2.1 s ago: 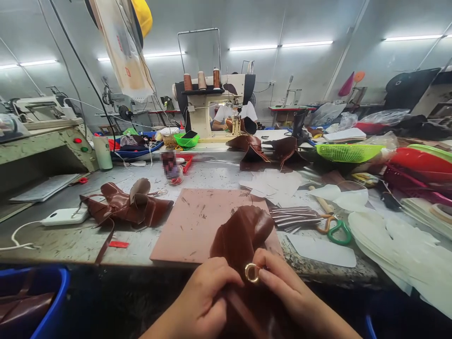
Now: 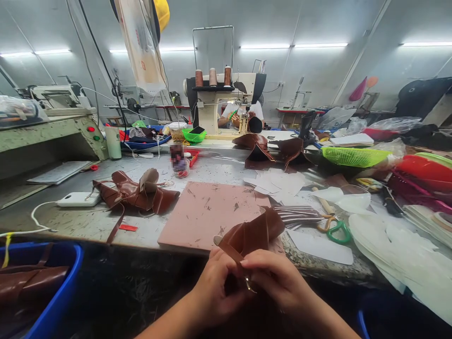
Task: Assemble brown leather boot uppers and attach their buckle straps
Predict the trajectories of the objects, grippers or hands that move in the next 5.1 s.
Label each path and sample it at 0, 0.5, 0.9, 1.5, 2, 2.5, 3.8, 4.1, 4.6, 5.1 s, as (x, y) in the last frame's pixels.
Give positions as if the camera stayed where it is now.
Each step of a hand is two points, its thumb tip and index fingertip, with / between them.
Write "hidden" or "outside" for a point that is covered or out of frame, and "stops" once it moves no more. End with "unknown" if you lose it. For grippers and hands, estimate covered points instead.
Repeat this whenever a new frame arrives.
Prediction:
gold metal ring buckle: (249, 284) (258, 293) (259, 286) (236, 302) (249, 299) (252, 307) (247, 287) (248, 286) (252, 290) (257, 291)
left hand: (250, 286)/(239, 283) (230, 281)/(236, 296) (233, 274)/(235, 290) (240, 297)/(248, 296) (247, 304)/(248, 309) (243, 301)/(252, 304) (236, 285)/(236, 296) (236, 288)/(243, 296) (237, 290)/(243, 298) (243, 290)/(253, 295)
right hand: (254, 275)/(243, 269) (249, 284)/(243, 279) (254, 270)/(250, 260) (249, 276)/(244, 274) (261, 287)/(246, 284) (261, 274)/(251, 278) (256, 278)/(248, 289) (252, 278)/(243, 280) (265, 284)/(254, 289) (266, 292)/(265, 295)

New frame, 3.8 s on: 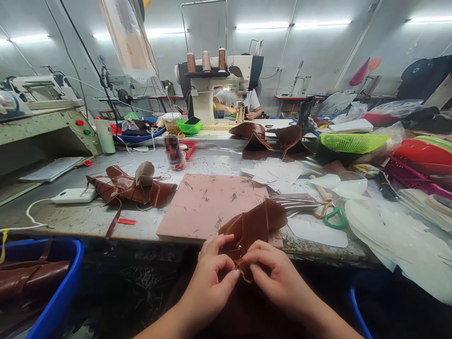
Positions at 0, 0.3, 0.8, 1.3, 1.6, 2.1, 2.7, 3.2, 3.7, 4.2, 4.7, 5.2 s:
gold metal ring buckle: (244, 273) (244, 272) (249, 276) (254, 276) (256, 270) (256, 276) (261, 270) (252, 274) hidden hidden hidden (264, 261)
left hand: (233, 272)/(234, 281) (233, 275)/(240, 281) (234, 276)/(240, 283) (240, 276)/(250, 280) (242, 274)/(246, 268) (234, 277)/(244, 279) (253, 278)/(247, 282) (245, 276)/(243, 277) (244, 284)/(243, 277) (229, 278)/(238, 282) (234, 275)/(237, 277) (237, 281)/(246, 289)
right hand: (253, 264)/(245, 275) (249, 264)/(240, 267) (261, 269)/(250, 275) (262, 276)/(261, 280) (259, 270)/(265, 275) (262, 277)/(266, 277) (266, 267)/(274, 270) (253, 271)/(256, 272) (251, 274)/(250, 262) (250, 270)/(252, 278) (252, 272)/(255, 279) (252, 258)/(262, 265)

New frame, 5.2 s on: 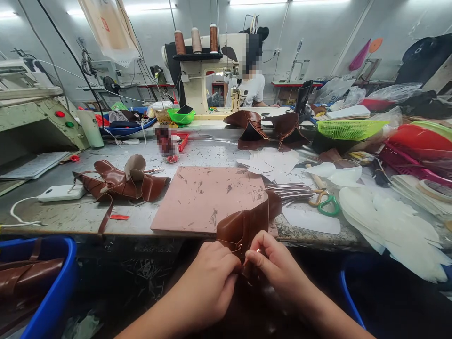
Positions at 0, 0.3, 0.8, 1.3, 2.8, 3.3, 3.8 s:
brown leather boot upper: (245, 232) (245, 232) (245, 232) (244, 231) (205, 199) (208, 193) hidden
gold metal ring buckle: (257, 253) (256, 256) (255, 260) (252, 271) hidden (219, 172) hidden
left hand: (230, 274)/(239, 281) (228, 275)/(237, 280) (245, 286)/(238, 286) (241, 276)/(239, 285) unknown
right hand: (245, 251)/(255, 257) (245, 270)/(250, 262) (241, 264)/(251, 269) (246, 249)/(250, 250) (242, 200)/(229, 188) (218, 197)/(206, 189) (290, 201)/(281, 196)

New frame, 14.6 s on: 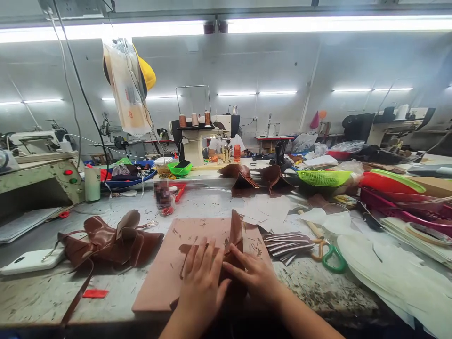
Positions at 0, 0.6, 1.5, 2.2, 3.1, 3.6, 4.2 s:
brown leather boot upper: (225, 254) (232, 254) (231, 250) (226, 262) (226, 262) (226, 262) (228, 268)
brown leather strap: hidden hidden (277, 235) (244, 301) (172, 291) (191, 289) (192, 300)
left hand: (224, 277)/(227, 254) (231, 262)/(228, 247) (237, 271)/(239, 253) (247, 290)/(240, 301) (143, 292)/(131, 290) (178, 299)/(177, 291) (183, 311)/(194, 292)
right hand: (238, 275)/(223, 262) (234, 279)/(235, 274) (278, 228)/(273, 230) (257, 303)/(247, 308) (258, 295)/(248, 291) (198, 304)/(205, 306) (198, 295)/(204, 308)

